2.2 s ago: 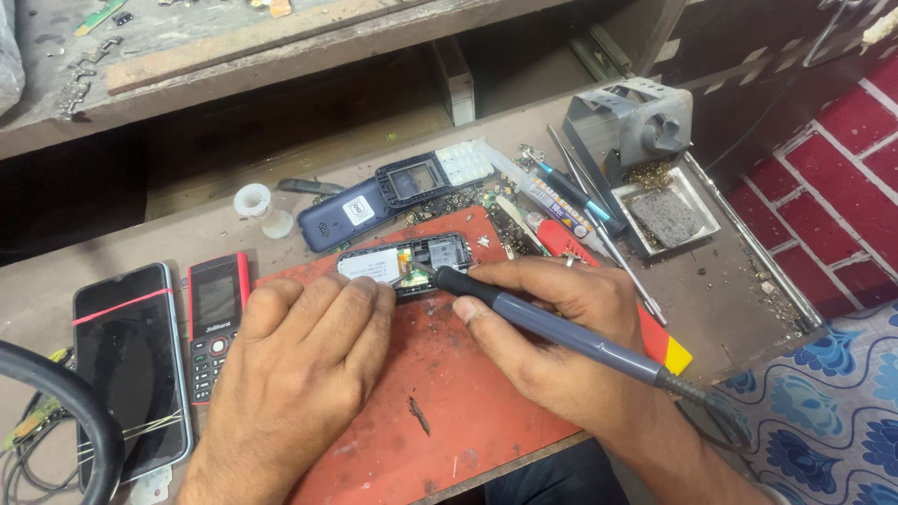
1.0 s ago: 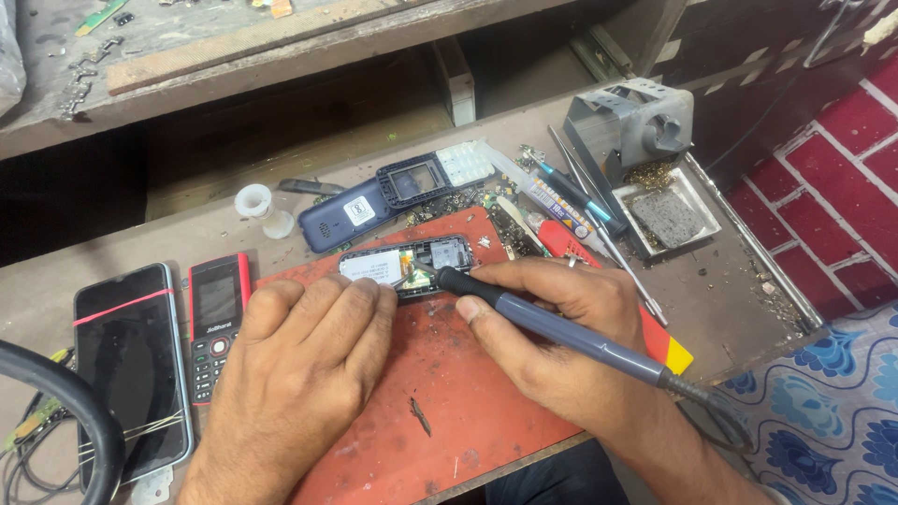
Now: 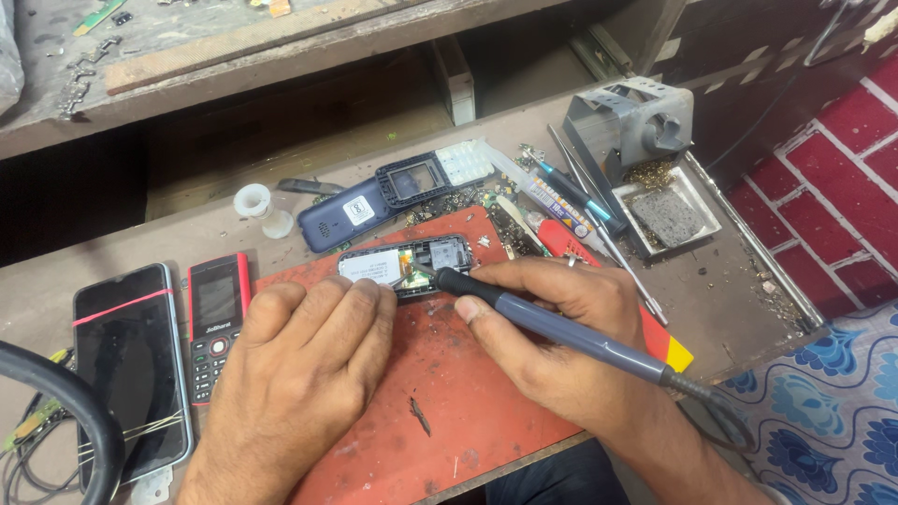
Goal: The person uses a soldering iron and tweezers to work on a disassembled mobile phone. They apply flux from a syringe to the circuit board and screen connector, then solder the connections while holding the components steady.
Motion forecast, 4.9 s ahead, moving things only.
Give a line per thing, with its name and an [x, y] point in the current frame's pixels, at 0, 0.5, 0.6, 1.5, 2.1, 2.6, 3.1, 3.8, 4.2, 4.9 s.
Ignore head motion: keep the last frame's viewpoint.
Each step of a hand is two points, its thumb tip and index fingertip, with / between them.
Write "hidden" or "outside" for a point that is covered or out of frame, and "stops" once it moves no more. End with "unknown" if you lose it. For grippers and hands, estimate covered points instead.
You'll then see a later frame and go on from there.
blue-grey soldering iron: [550, 325] [550, 324] [550, 324] [550, 325] [550, 325] [551, 326] [555, 325] [692, 255] [803, 242] [778, 225]
curved metal tweezers: hidden hidden hidden hidden hidden hidden hidden hidden [563, 115] [608, 129]
white-backed phone screen with flex cable: [372, 268] [372, 268] [372, 268] [372, 267] [371, 267] [372, 268] [373, 267] [404, 269] stops
left hand: [363, 332]/[380, 287] [364, 334]/[381, 288] [363, 336]/[379, 288] [365, 334]/[382, 288] [366, 333]/[381, 289] [367, 336]/[381, 287] [363, 332]/[381, 283] [385, 282]/[413, 233] [562, 132]/[573, 93] [596, 138]/[623, 107]
right hand: [469, 303]/[472, 274] [469, 301]/[473, 274] [467, 304]/[471, 274] [469, 307]/[473, 276] [467, 306]/[471, 276] [470, 303]/[474, 274] [473, 298]/[480, 271] [688, 246]/[651, 225] [758, 226]/[729, 207] [696, 184]/[711, 166]

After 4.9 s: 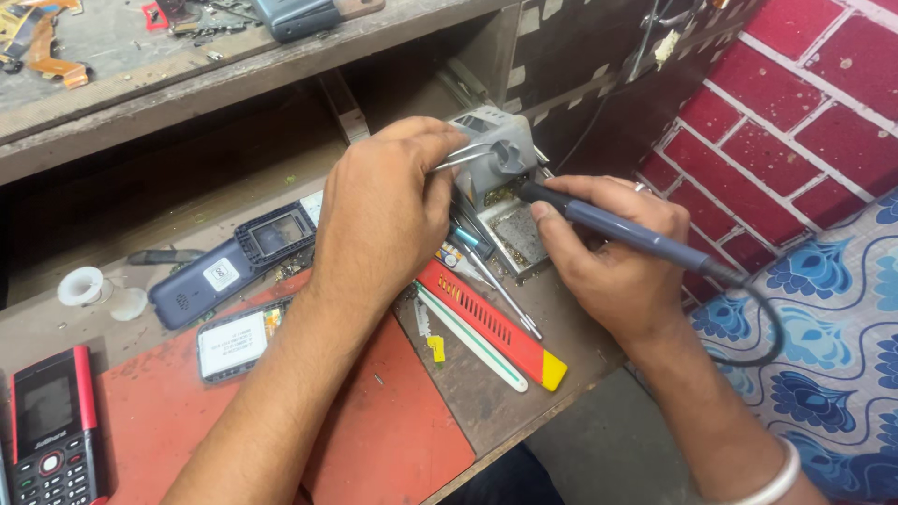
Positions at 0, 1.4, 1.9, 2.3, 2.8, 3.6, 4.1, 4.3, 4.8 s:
blue-grey soldering iron: [617, 230] [608, 221] [610, 219] [674, 214] [617, 218] [609, 223] [630, 230] [679, 230] [506, 265]
curved metal tweezers: [452, 160] [443, 166] [444, 169] [443, 169] [447, 170] [448, 170] [448, 171] [456, 176] outside
left hand: [442, 171]/[461, 137] [432, 175]/[454, 142] [430, 177]/[456, 143] [434, 181]/[456, 145] [428, 183]/[457, 142] [428, 181]/[454, 141] [427, 183]/[456, 143] [433, 183]/[464, 130] [42, 291]/outside
right hand: [544, 201]/[553, 183] [539, 209]/[539, 188] [539, 206]/[539, 189] [606, 194]/[596, 198] [547, 206]/[548, 188] [535, 204]/[531, 184] [551, 204]/[547, 195] [607, 196]/[592, 188] [475, 245]/[444, 248]

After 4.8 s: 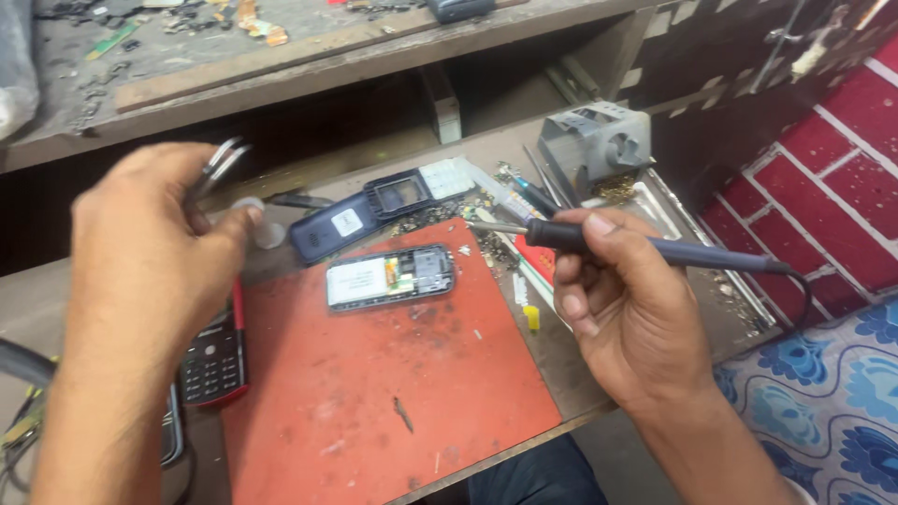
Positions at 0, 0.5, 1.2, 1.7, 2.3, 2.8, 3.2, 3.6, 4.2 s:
blue-grey soldering iron: [631, 247] [599, 244] [576, 259] [584, 276] [563, 283] [567, 279] [568, 280] [605, 274] [616, 278]
curved metal tweezers: [210, 173] [242, 199] [324, 231] [367, 273] [399, 279] [377, 269] [385, 272] [357, 259] [353, 267]
small white solder wire spool: [258, 222] [258, 219] [364, 255] [412, 288] [430, 304] [408, 284] [414, 294] [391, 274] [395, 280]
left hand: [248, 206]/[230, 156] [261, 213]/[251, 177] [365, 253]/[381, 208] [402, 299]/[401, 226] [431, 314]/[448, 259] [413, 287]/[431, 250] [427, 303]/[422, 259] [405, 281]/[396, 227] [417, 296]/[398, 237]
right hand: [603, 225]/[572, 224] [571, 225]/[547, 220] [526, 264]/[513, 239] [527, 262]/[512, 223] [472, 284]/[475, 245] [475, 277]/[484, 236] [473, 278]/[484, 232] [538, 253]/[514, 223] [569, 265]/[546, 256]

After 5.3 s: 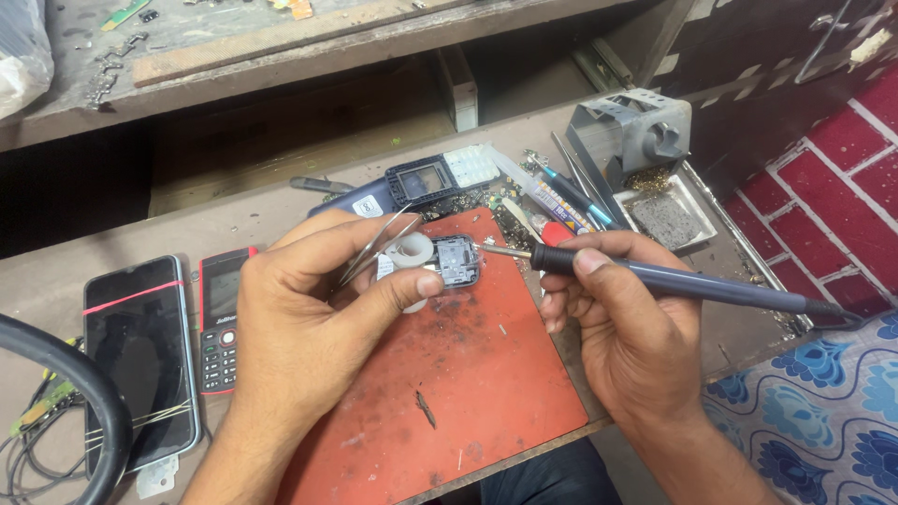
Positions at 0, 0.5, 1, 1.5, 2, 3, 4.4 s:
blue-grey soldering iron: [645, 275] [646, 276] [635, 287] [632, 291] [627, 269] [611, 292] [607, 292]
curved metal tweezers: [368, 251] [364, 245] [245, 181] [231, 187] [367, 268] hidden hidden
small white solder wire spool: [411, 268] [406, 265] [261, 201] [268, 217] stops
left hand: [432, 282]/[414, 223] [426, 277]/[407, 219] [270, 209]/[260, 177] [287, 227]/[240, 162] [355, 290]/[362, 257] [377, 311]/[388, 277] [391, 327]/[392, 281]
right hand: [594, 260]/[569, 250] [594, 260]/[568, 251] [571, 272]/[549, 255] [565, 278]/[546, 261] [549, 248]/[532, 229] [521, 265]/[521, 240] [517, 269]/[514, 248]

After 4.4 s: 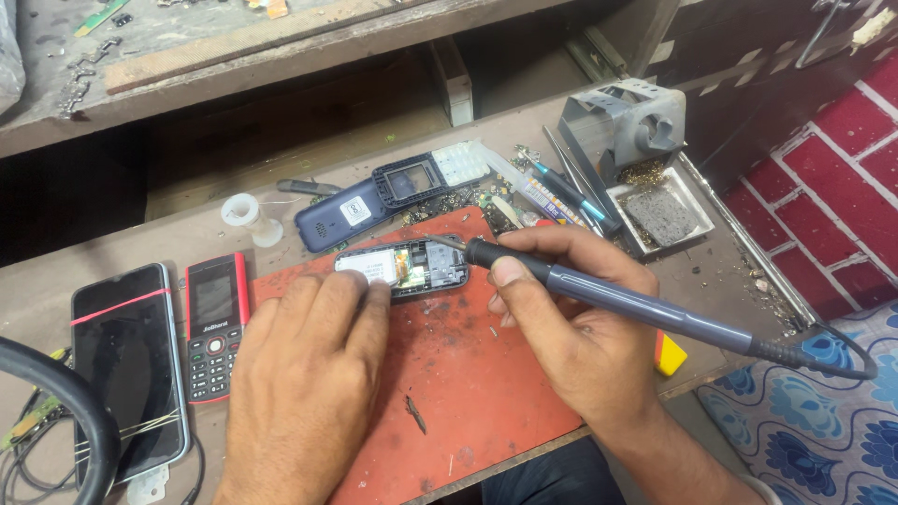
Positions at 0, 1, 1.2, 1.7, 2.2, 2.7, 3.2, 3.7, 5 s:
blue-grey soldering iron: [596, 290] [545, 305] stops
right hand: [504, 268]/[501, 247] [463, 298]/[461, 266] [462, 297]/[460, 264] [464, 294]/[462, 262] stops

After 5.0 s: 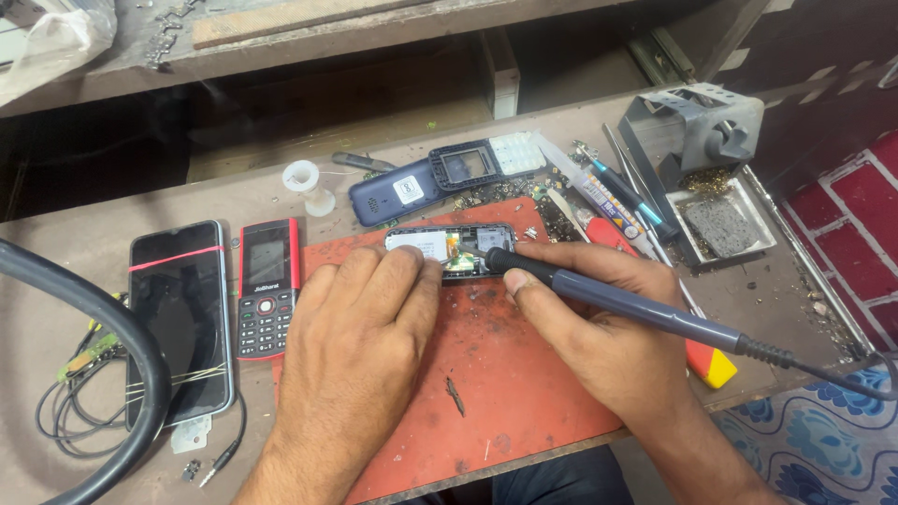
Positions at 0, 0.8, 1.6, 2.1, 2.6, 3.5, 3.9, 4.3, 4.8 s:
blue-grey soldering iron: [603, 295] [604, 294] [602, 294] [605, 295] [605, 296] [603, 295] [618, 293] [641, 296] [645, 295]
curved metal tweezers: hidden hidden hidden hidden hidden hidden hidden [386, 271] [406, 258]
left hand: [424, 304]/[429, 260] [422, 305]/[430, 261] [422, 305]/[430, 261] [424, 304]/[429, 265] [421, 306]/[429, 263] [421, 305]/[429, 262] [420, 302]/[428, 257] [371, 283]/[386, 210] [401, 283]/[406, 225]
right hand: [518, 280]/[523, 249] [519, 278]/[523, 249] [518, 280]/[522, 250] [517, 280]/[521, 249] [518, 280]/[520, 248] [518, 279]/[520, 247] [528, 269]/[533, 236] [552, 260]/[557, 226] [556, 257]/[564, 223]

